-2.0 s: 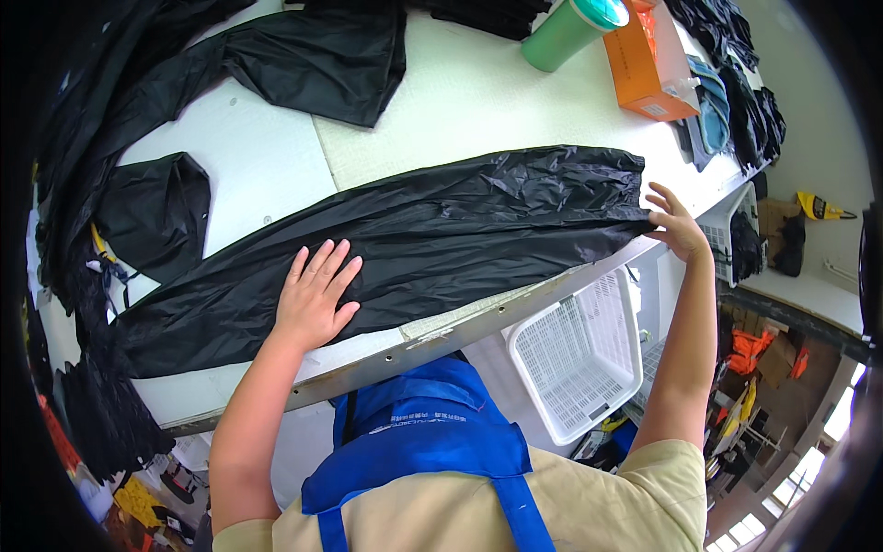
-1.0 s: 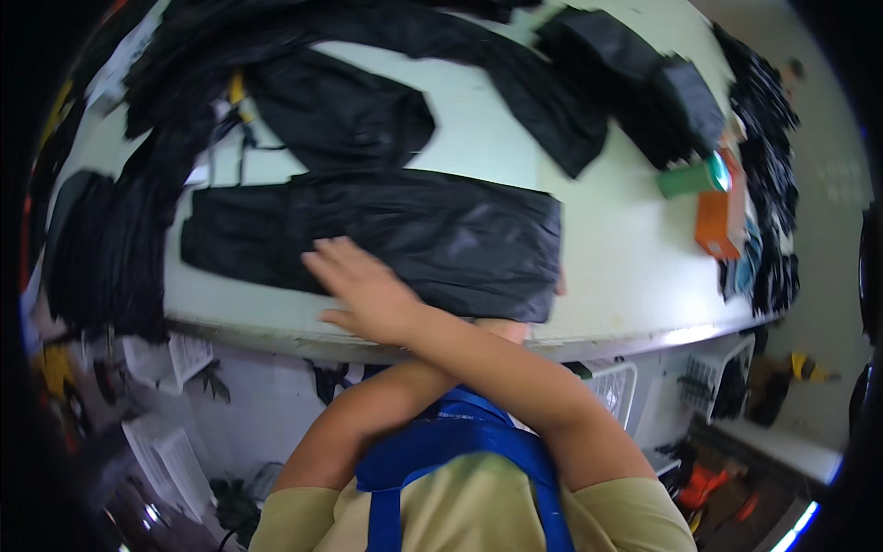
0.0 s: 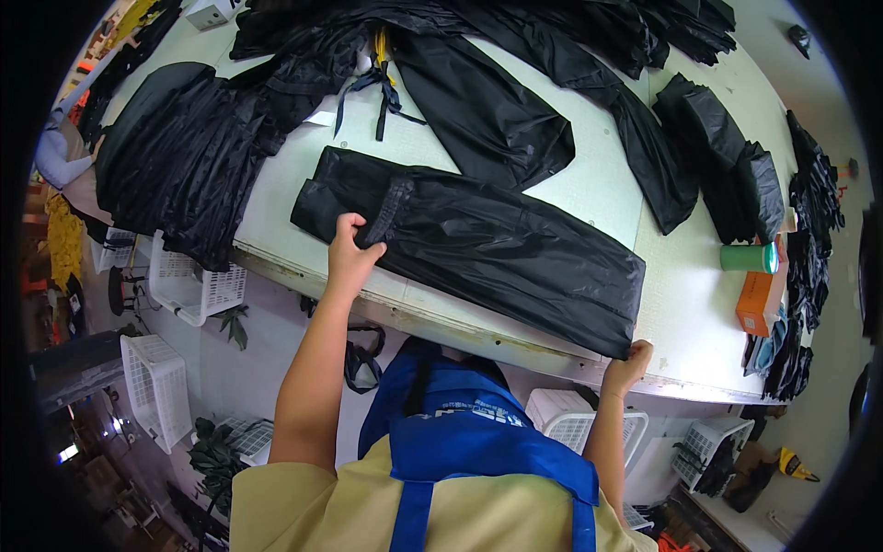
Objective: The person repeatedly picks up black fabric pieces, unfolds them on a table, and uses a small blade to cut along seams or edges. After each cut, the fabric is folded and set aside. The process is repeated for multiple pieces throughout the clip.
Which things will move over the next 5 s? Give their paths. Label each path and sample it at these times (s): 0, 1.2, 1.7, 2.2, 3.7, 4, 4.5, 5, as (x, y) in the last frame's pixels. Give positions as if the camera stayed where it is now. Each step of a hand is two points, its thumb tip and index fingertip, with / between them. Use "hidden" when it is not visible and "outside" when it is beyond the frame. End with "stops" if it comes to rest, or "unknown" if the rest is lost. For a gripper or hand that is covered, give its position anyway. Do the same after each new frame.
small thread snips: (633, 316) (633, 316) (662, 308) (565, 184) (501, 237) (484, 238) (551, 214) (533, 217)
left hand: (382, 244)/(363, 223) (448, 244)/(438, 188) (464, 220)/(459, 217) (471, 230)/(471, 221) (457, 234)/(457, 226) (461, 234)/(457, 229) (449, 208)/(462, 165) (470, 230)/(473, 220)
right hand: (625, 350)/(632, 344) (588, 286)/(605, 256) (655, 318)/(658, 311) (564, 196)/(549, 188) (503, 245)/(510, 225) (494, 247)/(499, 225) (533, 219)/(547, 196) (520, 219)/(534, 214)

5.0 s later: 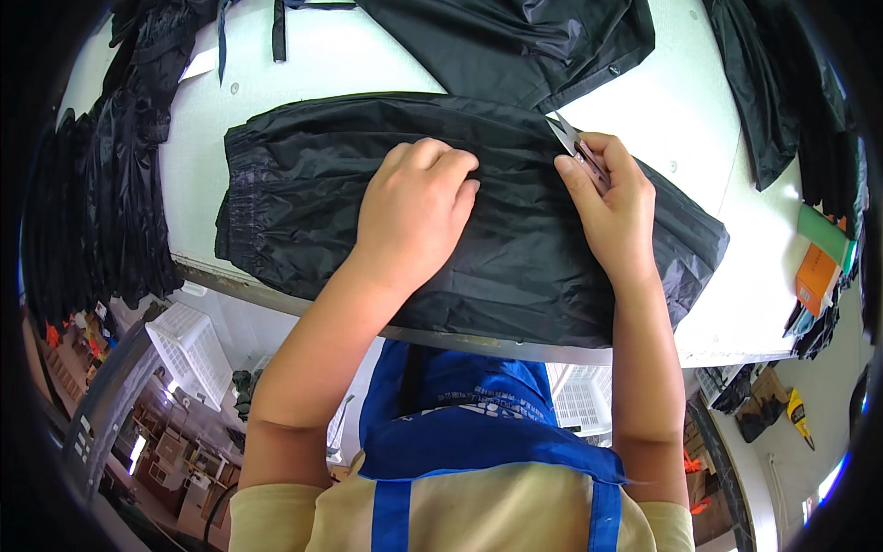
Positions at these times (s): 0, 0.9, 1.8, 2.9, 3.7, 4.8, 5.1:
black pants with elastic waistband: (483, 228) (486, 230) (476, 225) (464, 233) stops
small thread snips: (579, 152) (569, 179) (618, 150) (556, 319) (509, 183) (515, 237) (507, 229)
left hand: (466, 184)/(470, 167) (463, 185)/(469, 174) (388, 125)/(363, 75) (416, 236)/(430, 243) (438, 261)/(426, 288) stops
right hand: (558, 162)/(582, 149) (554, 192)/(573, 163) (573, 163)/(600, 127) (561, 294)/(564, 274) (488, 207)/(494, 194) (517, 252)/(537, 235) (508, 242)/(526, 230)

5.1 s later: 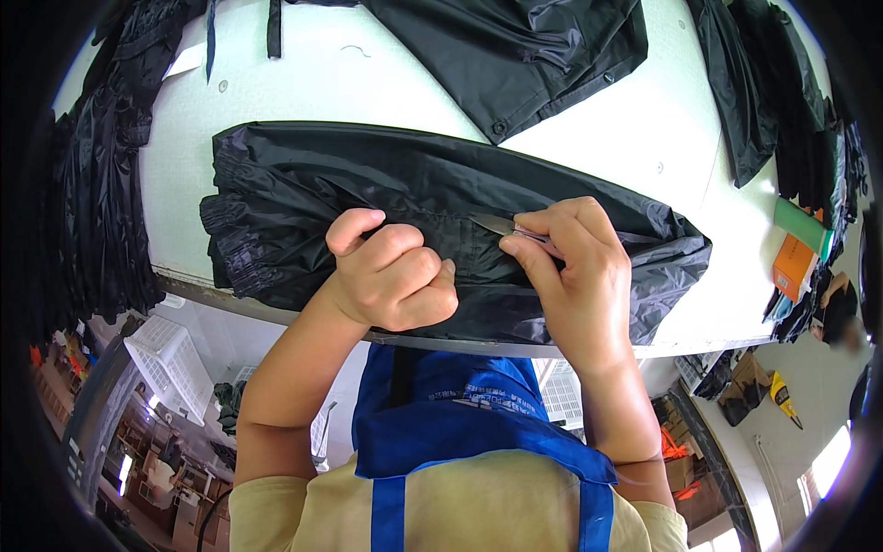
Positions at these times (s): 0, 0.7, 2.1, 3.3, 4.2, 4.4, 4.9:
black pants with elastic waistband: (462, 232) (468, 234) (512, 253) (364, 228) hidden (805, 66) hidden
small thread snips: (513, 230) (571, 233) (709, 198) (709, 198) (683, 174) (671, 181) (687, 184)
left hand: (440, 261)/(432, 286) (425, 258)/(423, 286) (537, 225)/(523, 151) (285, 160)/(235, 137) unknown
right hand: (512, 243)/(529, 231) (570, 245)/(589, 216) (663, 320)/(657, 285) (439, 238)/(471, 177) (663, 196)/(694, 179) (660, 198)/(678, 183) (679, 203)/(683, 188)

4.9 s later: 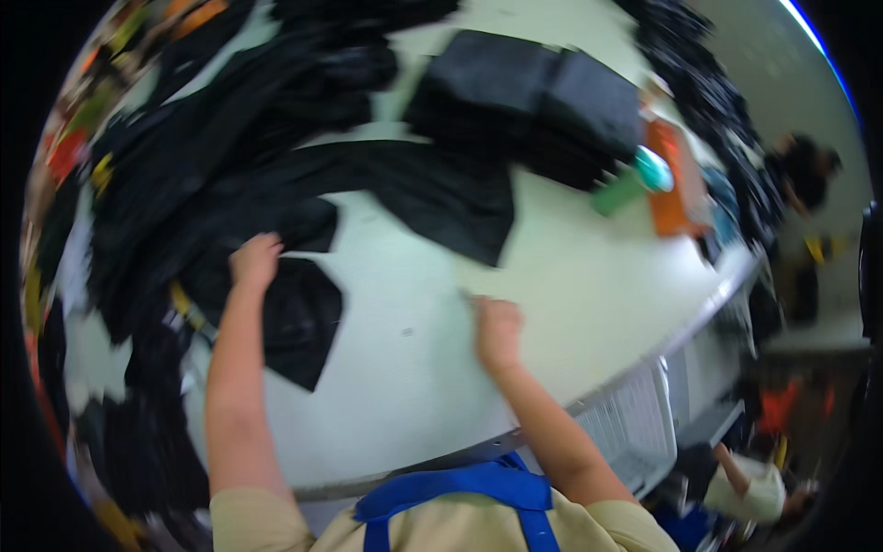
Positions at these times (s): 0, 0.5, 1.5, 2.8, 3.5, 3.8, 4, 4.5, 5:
small thread snips: (473, 299) (513, 284) stops
black pants with white label: hidden hidden (154, 441) outside (349, 541) outside outside (321, 548) (365, 524)
long black garment: (241, 214) (248, 336) (253, 319) stops
left hand: (277, 240)/(273, 242) (347, 419)/(346, 411) (160, 389)/(161, 360) outside outside/(238, 540) outside/(240, 532) outside/(257, 526) (276, 538)/(270, 512) (371, 532)/(360, 511)
right hand: (485, 313)/(482, 300) (293, 278)/(290, 250) outside outside/(326, 541) (441, 527)/(431, 475) (456, 537)/(466, 502) outside outside (414, 519)/(397, 503)

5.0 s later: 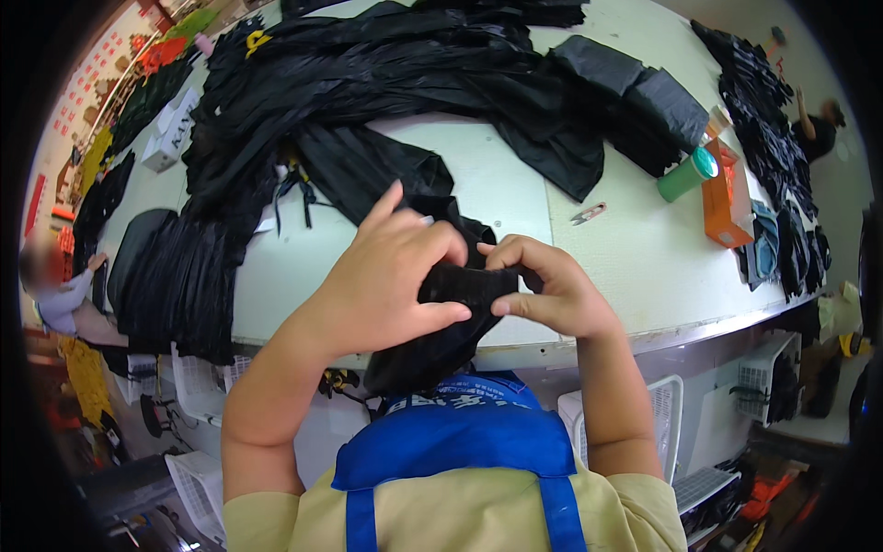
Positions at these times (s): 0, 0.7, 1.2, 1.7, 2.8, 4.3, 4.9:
small thread snips: (589, 214) (586, 214) (496, 213) (479, 308) (490, 317) (453, 391) (400, 354)
black pants with white label: (448, 297) (462, 256) (440, 258) (436, 250) (410, 288) (407, 347) (374, 368)
left hand: (450, 309)/(460, 264) (477, 240)/(480, 224) (410, 217)/(404, 217) (415, 271)/(417, 250) (370, 283)/(395, 239) (370, 361)/(365, 345) (358, 371)/(341, 383)
right hand: (496, 307)/(491, 274) (575, 231)/(575, 226) (476, 241)/(460, 218) (463, 297)/(456, 279) (488, 343)/(463, 323) (447, 355)/(425, 340) (406, 366)/(403, 345)

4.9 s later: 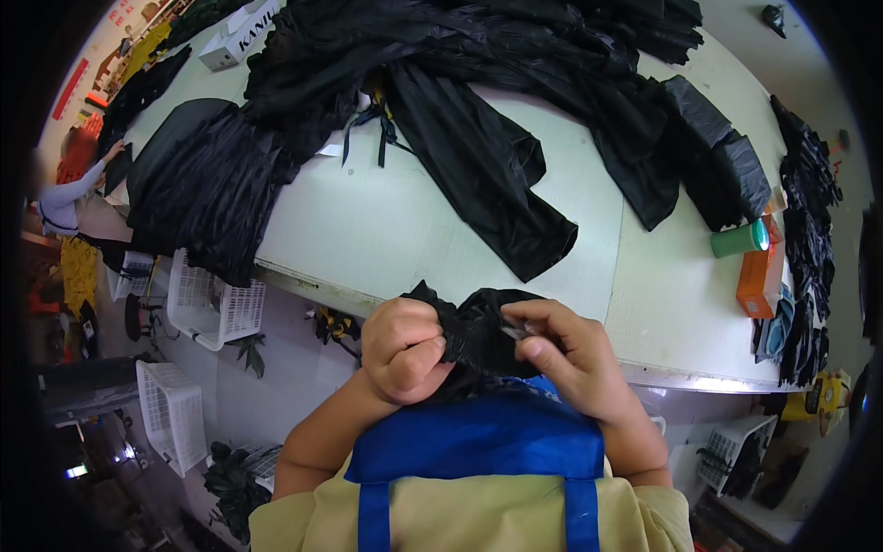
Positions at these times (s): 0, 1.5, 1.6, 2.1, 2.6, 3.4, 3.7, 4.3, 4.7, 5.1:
small thread snips: (524, 330) (515, 331) (515, 331) (542, 305) (528, 325) (553, 328) (607, 248) (691, 144) (663, 193) (619, 248)
black pants with white label: (476, 338) (483, 330) (483, 330) (487, 329) (483, 336) (478, 337) (501, 313) (480, 296) (468, 304) (437, 311)
left hand: (444, 336)/(438, 347) (459, 341)/(455, 354) (460, 342)/(456, 356) (457, 338)/(454, 350) (456, 342)/(460, 353) (446, 332)/(438, 333) (423, 354)/(418, 313) (318, 290)/(332, 247) (293, 244)/(318, 202) (262, 307)/(240, 290)
right hand: (520, 344)/(511, 320) (508, 352)/(509, 316) (510, 352)/(511, 315) (521, 321)/(526, 296) (522, 340)/(521, 318) (543, 346)/(547, 314) (589, 274)/(583, 265) (680, 160)/(675, 149) (671, 232)/(647, 171) (611, 253)/(621, 249)

